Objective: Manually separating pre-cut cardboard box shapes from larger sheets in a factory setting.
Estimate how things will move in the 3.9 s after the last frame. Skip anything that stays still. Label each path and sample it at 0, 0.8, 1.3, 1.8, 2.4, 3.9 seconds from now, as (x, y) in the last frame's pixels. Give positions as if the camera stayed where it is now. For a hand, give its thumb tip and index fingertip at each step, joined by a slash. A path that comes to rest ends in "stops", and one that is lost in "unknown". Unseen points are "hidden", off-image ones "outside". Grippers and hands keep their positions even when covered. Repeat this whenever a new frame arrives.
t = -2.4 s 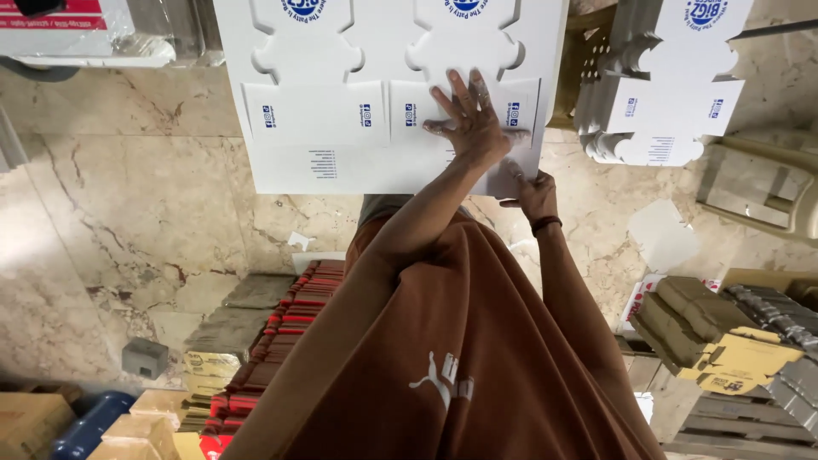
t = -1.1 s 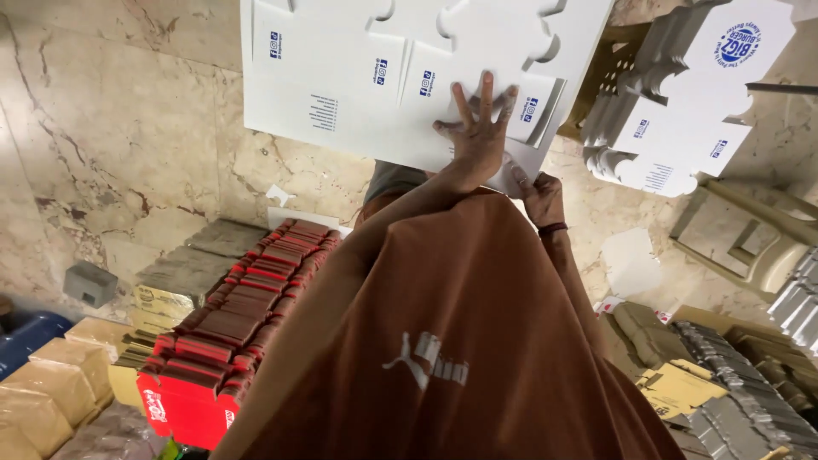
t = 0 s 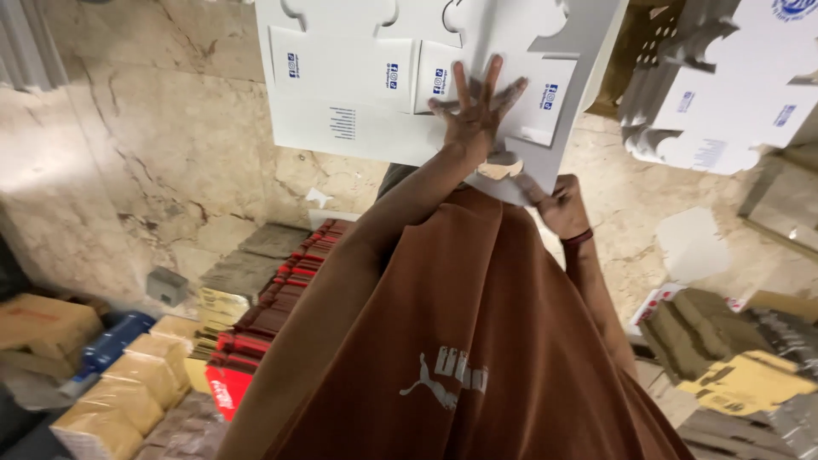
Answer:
white die-cut cardboard sheet frames: (428, 70) (410, 55) (419, 22) (409, 8) (421, 20) (433, 5)
bunch of white burger box blanks: (496, 70) (477, 71) (499, 55) (496, 47) (511, 55) (768, 68)
left hand: (511, 106)/(524, 79) (416, 90)/(491, 94) (449, 105)/(472, 103) (487, 35)/(490, 29) (406, 43)/(427, 43) (412, 176)/(398, 157)
right hand: (523, 176)/(542, 193) (442, 135)/(442, 156) (495, 158)/(477, 158) (453, 162)/(465, 153) (532, 149)/(507, 168) (745, 140)/(727, 149)

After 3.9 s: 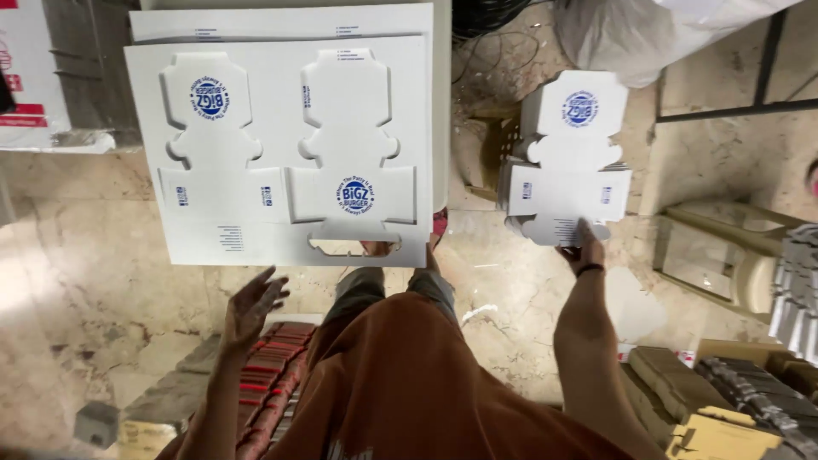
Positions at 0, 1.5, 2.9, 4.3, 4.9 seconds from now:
white die-cut cardboard sheet frames: (284, 153) (293, 168) (292, 200) (238, 202) (256, 175)
bunch of white burger box blanks: (571, 164) (468, 183) stops
bunch of white burger box blanks: (217, 153) (217, 153) (231, 191) (192, 182) (159, 173)
left hand: (280, 285)/(275, 269) (203, 211)/(160, 177) (276, 240)/(244, 186) (182, 186)/(247, 204) (194, 193)/(219, 186)
right hand: (585, 215)/(580, 223) (288, 242)/(296, 229) (281, 256)/(287, 244) (183, 253)/(169, 257) (166, 272)/(198, 267)

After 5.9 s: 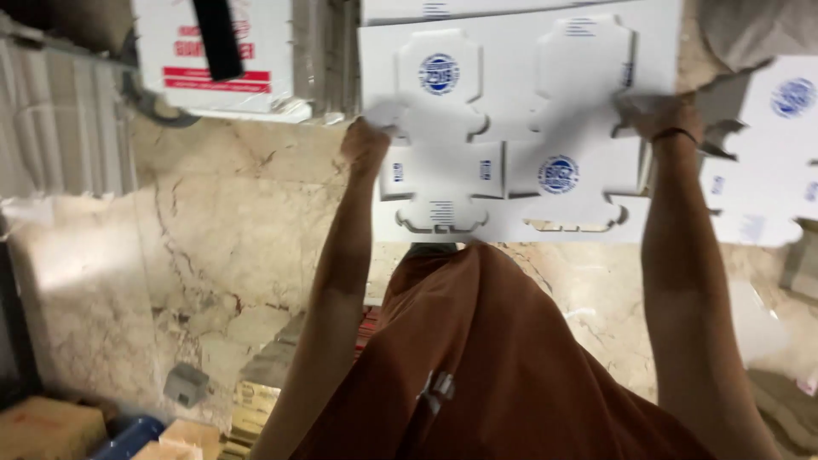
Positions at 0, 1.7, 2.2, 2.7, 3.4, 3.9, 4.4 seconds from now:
white die-cut cardboard sheet frames: (511, 128) (540, 161) (551, 167) (537, 148) (539, 120) outside (537, 107)
left hand: (400, 124)/(369, 126) (424, 110)/(408, 108) (411, 102)/(403, 95) (416, 122)/(403, 111) (385, 93)/(374, 72) outside (351, 96)/(351, 85)
right hand: (611, 100)/(657, 105) (788, 107)/(784, 101) unknown

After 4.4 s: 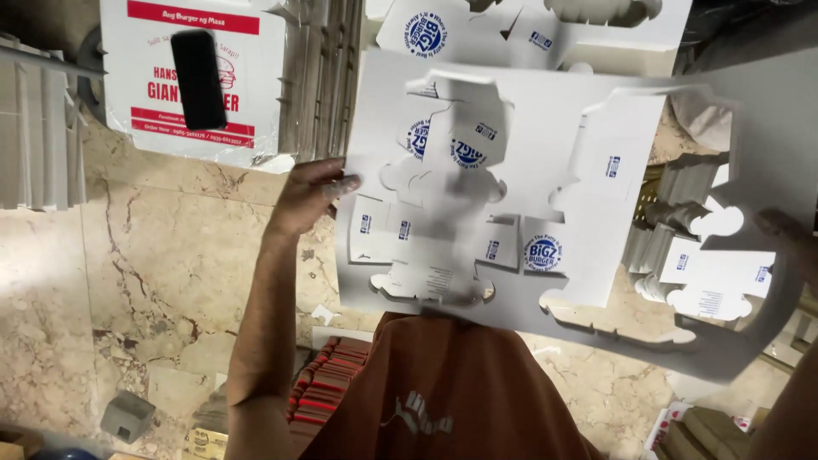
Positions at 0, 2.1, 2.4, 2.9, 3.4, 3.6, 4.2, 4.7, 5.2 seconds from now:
white die-cut cardboard sheet frames: (537, 198) (503, 221) (499, 204) stops
white burger box blank: (492, 28) (678, 135) (773, 244) (734, 257) stops
right hand: (754, 214)/(762, 205) (738, 208)/(760, 201) (770, 304)/(780, 323) (641, 226)/(674, 215) (624, 226)/(660, 199) (643, 223)/(660, 207) (659, 236)/(665, 213) (618, 223)/(650, 213) (612, 220)/(618, 211)

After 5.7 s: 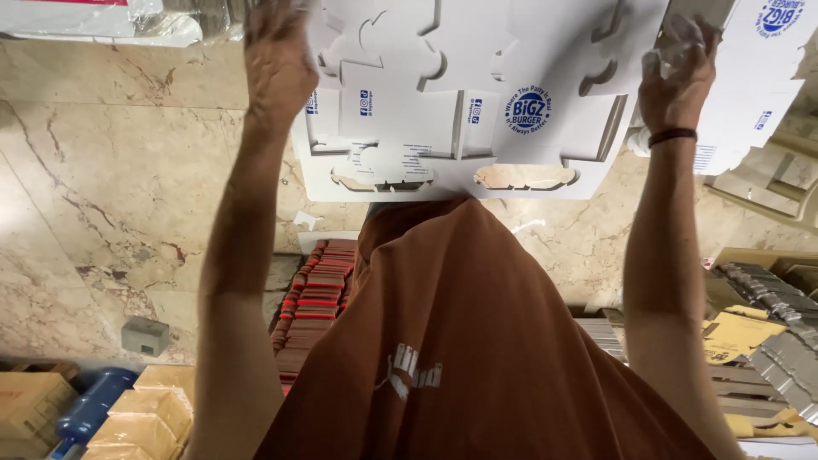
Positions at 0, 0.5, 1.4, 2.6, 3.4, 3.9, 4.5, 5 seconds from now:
white die-cut cardboard sheet frames: (470, 70) (478, 62) (486, 75) outside hidden hidden outside outside
left hand: (292, 42)/outside (296, 64)/(280, 36) (281, 79)/(279, 67) outside unknown
right hand: (653, 53)/(657, 24) (616, 75)/(631, 75) (717, 74)/(736, 72) outside unknown

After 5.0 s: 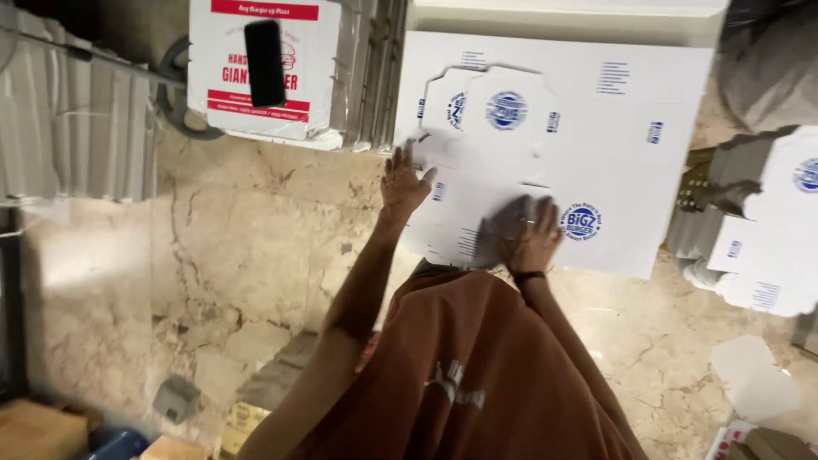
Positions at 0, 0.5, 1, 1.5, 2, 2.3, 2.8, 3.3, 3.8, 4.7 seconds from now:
bunch of white burger box blanks: (483, 166) (466, 170) (455, 198) (464, 167) (497, 185) (746, 251) (777, 214) (780, 223) stops
white printed pre-cut cardboard sheets: (556, 153) (556, 153) (556, 153) (556, 153) (556, 153) (556, 153) (556, 153) (486, 156) (514, 143) (530, 140)
left hand: (439, 169)/(414, 137) (457, 129)/(454, 77) (433, 118)/(437, 106) (401, 114)/(391, 58) (429, 137)/(431, 110) (703, 159)/(737, 131) (536, 157)/(534, 124) (398, 211)/(362, 206) (385, 209)/(383, 193) (394, 209)/(389, 208)
right hand: (496, 236)/(526, 192) (498, 241)/(536, 249) (472, 254)/(477, 247) (498, 240)/(517, 226) (539, 261)/(547, 250) (743, 332)/(754, 326) (780, 271)/(756, 290) (746, 277)/(738, 289) (640, 246)/(642, 248) (632, 241)/(656, 256)

